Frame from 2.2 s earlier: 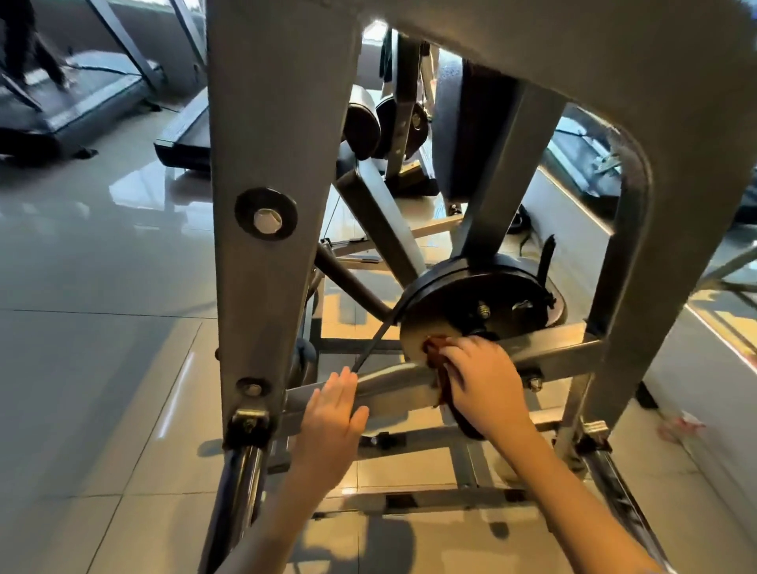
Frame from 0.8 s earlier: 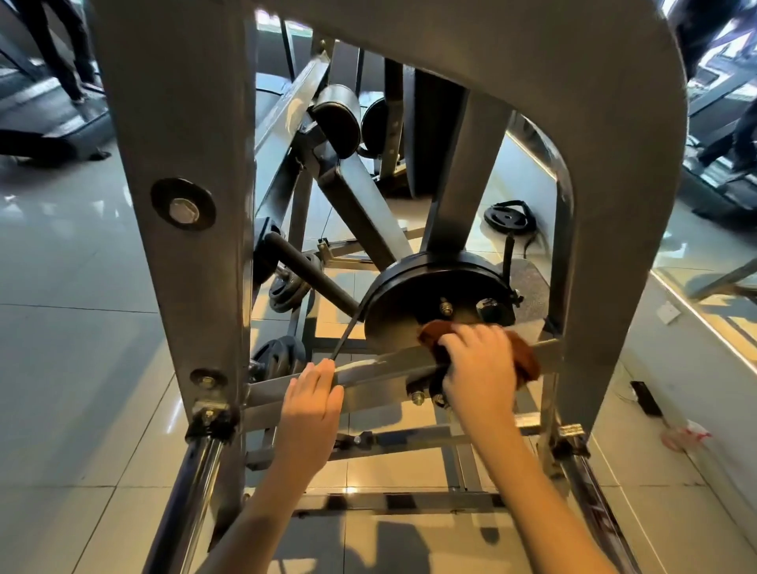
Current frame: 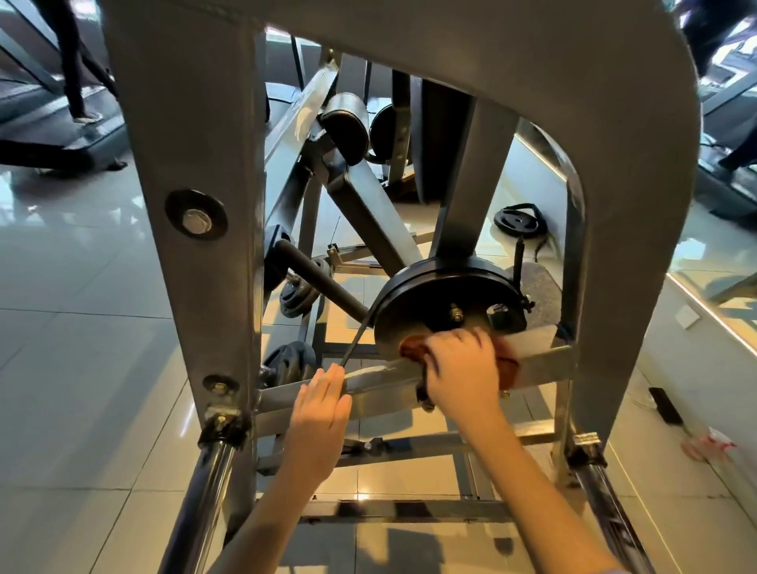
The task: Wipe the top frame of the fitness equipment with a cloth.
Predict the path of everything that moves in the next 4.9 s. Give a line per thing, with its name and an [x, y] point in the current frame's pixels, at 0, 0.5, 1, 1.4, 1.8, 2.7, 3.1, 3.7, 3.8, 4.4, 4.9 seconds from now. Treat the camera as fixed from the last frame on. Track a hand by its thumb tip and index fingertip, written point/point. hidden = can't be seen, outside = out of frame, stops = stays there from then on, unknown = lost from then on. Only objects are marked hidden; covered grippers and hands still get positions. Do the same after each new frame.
reddish-brown cloth: [459, 353] [386, 365] [359, 371] [351, 372] [339, 379] [374, 389] [356, 391] [336, 390] [341, 391] [336, 390] [364, 386]
left hand: [344, 424]/[341, 406] [331, 388]/[329, 371] [306, 392]/[301, 376] [303, 395]/[303, 371] [322, 427]/[317, 402] [369, 381]/[362, 358] [359, 393]/[345, 368] [329, 362]/[325, 348] [336, 370]/[331, 356] [336, 359]/[334, 350] [360, 369]/[352, 360]
right hand: [428, 359]/[424, 350] [361, 369]/[350, 359] [341, 370]/[333, 367] [329, 369]/[325, 366] [335, 377]/[325, 356] [405, 365]/[407, 366] [401, 369]/[406, 364] stops

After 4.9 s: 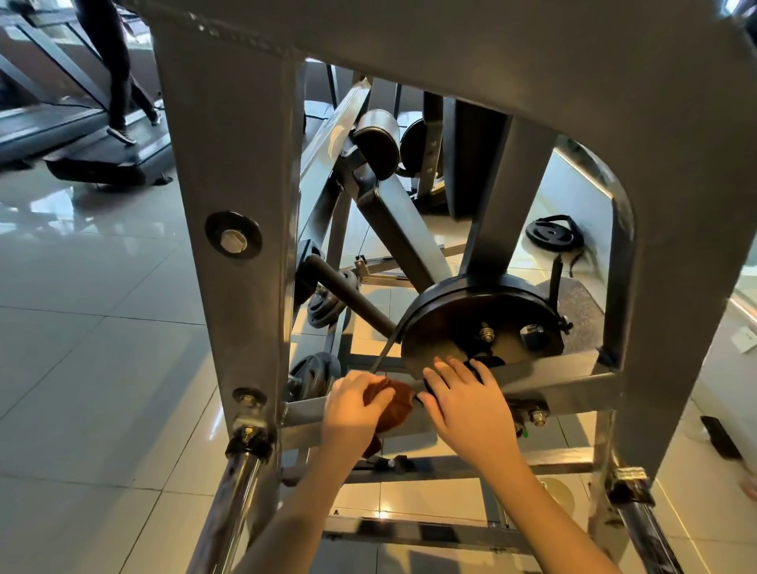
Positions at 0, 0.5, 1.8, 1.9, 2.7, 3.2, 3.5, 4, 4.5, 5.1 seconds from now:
reddish-brown cloth: [392, 405] [380, 398] [370, 406] [351, 409] [323, 410] [347, 409] [372, 416] [435, 408] [469, 393] [474, 389]
left hand: [389, 387]/[381, 377] [384, 367]/[382, 364] [373, 378]/[373, 375] [350, 380]/[353, 378] [325, 411]/[323, 401] [360, 422]/[353, 408] [371, 393]/[367, 375] [435, 382]/[431, 360] [462, 382]/[459, 354] [470, 371]/[459, 346]
right hand: [427, 392]/[433, 384] [427, 390]/[433, 381] [427, 392]/[434, 387] [426, 391]/[432, 386] [425, 392]/[433, 386] [428, 391]/[434, 387] [447, 398]/[449, 387] [470, 397]/[477, 382] [498, 404]/[496, 377] [534, 401]/[519, 384]

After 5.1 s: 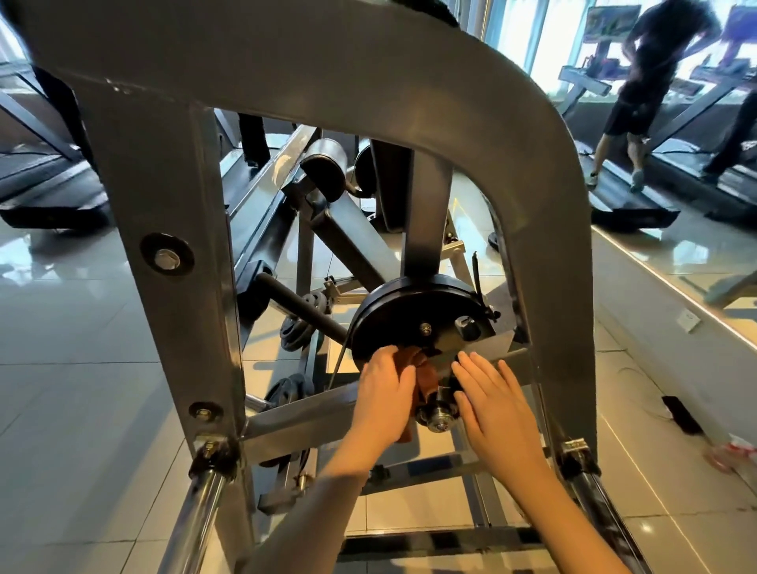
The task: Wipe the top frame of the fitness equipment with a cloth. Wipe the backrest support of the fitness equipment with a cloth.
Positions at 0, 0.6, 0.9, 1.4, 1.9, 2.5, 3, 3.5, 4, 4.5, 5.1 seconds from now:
reddish-brown cloth: [415, 379] [404, 388] [398, 387] [467, 363] [446, 358] [424, 363] [393, 401] [243, 339] [201, 319] [170, 316] [129, 297]
left hand: [409, 362]/[401, 342] [383, 377]/[388, 357] [378, 378]/[392, 365] [384, 375]/[390, 363] [378, 401]/[386, 373] [365, 409]/[366, 381] [275, 412]/[279, 380] [161, 365]/[155, 320] [135, 323]/[157, 290] [123, 289]/[162, 256] [163, 239]/[212, 227]
right hand: [460, 380]/[454, 369] [418, 382]/[423, 371] [387, 399]/[406, 369] [462, 361]/[466, 351] [435, 380]/[444, 355] [426, 387]/[430, 369] [371, 433]/[363, 401] [233, 336]/[260, 303] [180, 324]/[222, 287] [147, 321]/[194, 297] [133, 286]/[143, 262]

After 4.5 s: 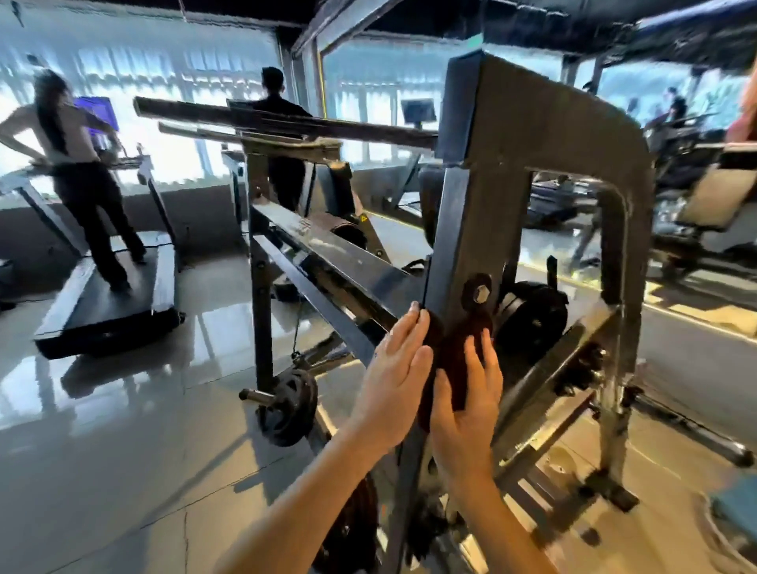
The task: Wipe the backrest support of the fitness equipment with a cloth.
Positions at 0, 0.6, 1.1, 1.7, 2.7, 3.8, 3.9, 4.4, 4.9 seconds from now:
reddish-brown cloth: [459, 357] [447, 344] [432, 312] [430, 278] [397, 266] [376, 274] [381, 277] [374, 272] [365, 266]
left hand: [427, 343]/[424, 309] [390, 302]/[411, 283] [395, 301]/[419, 285] [378, 302]/[411, 289] [333, 277]/[366, 263] [313, 266]/[341, 251] [310, 266]/[340, 250] [301, 258]/[332, 246] [302, 259]/[330, 246]
right hand: [442, 369]/[467, 334] [442, 334]/[473, 303] [418, 337]/[416, 302] [424, 303]/[431, 265] [380, 273]/[400, 263] [363, 280]/[384, 267] [369, 283]/[392, 269] [363, 278]/[382, 263] [355, 273]/[371, 256]

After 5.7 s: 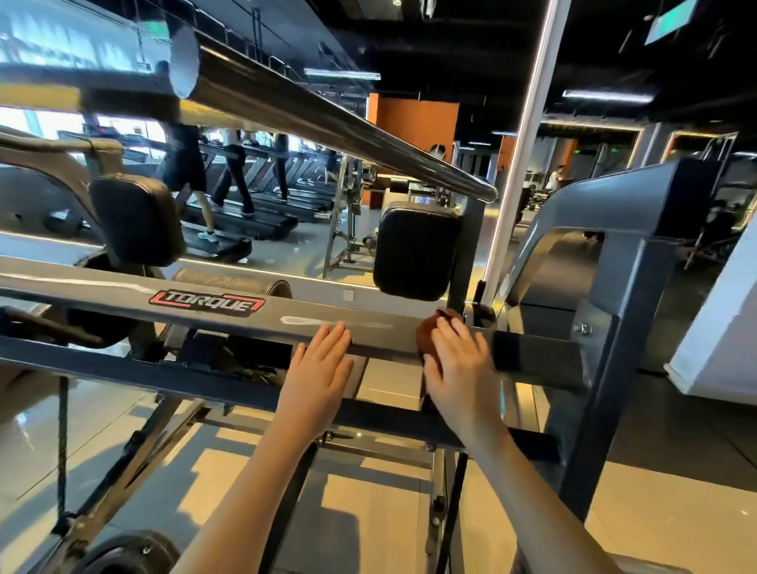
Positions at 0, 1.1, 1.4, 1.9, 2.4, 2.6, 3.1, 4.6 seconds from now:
reddish-brown cloth: [438, 335] [332, 332] [356, 328] [328, 321] [307, 329] [295, 318] [283, 326] [308, 317]
left hand: [347, 354]/[348, 323] [249, 347]/[266, 306] [251, 344]/[267, 305] [250, 344]/[264, 304] [252, 344]/[268, 308] [260, 331]/[271, 301] [239, 323]/[257, 294] [233, 327]/[254, 294]
right hand: [430, 354]/[438, 326] [330, 328]/[345, 303] [349, 326]/[361, 308] [330, 299]/[341, 284] [300, 334]/[310, 308] [291, 293]/[308, 280] [279, 308]/[293, 291] [291, 331]/[304, 305]

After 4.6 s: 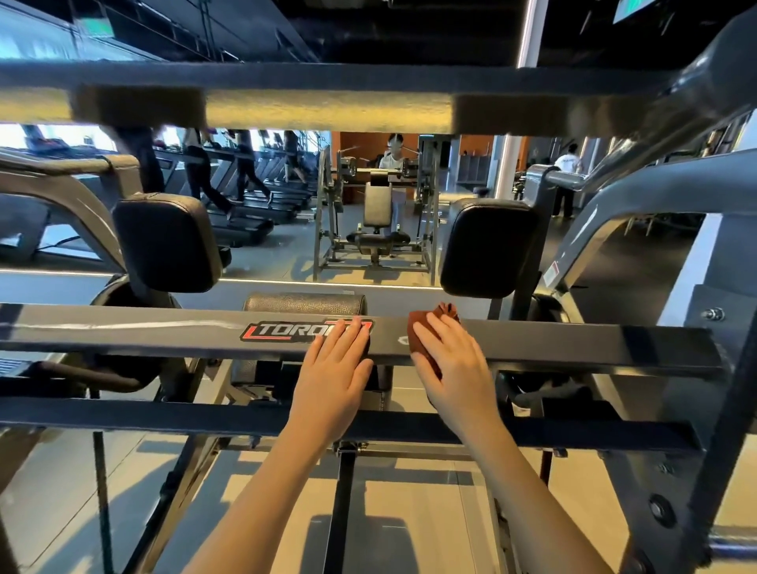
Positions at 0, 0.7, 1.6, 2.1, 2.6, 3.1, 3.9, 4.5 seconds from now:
reddish-brown cloth: [428, 334] [408, 358] [446, 322] [446, 342] [424, 323] [410, 334] [465, 327] [449, 352]
right hand: [414, 352]/[418, 322] [396, 360]/[396, 334] [439, 325]/[439, 312] [436, 364]/[442, 341] [414, 339]/[418, 319] [406, 354]/[408, 332] [457, 343]/[462, 329] [448, 340]/[450, 328]

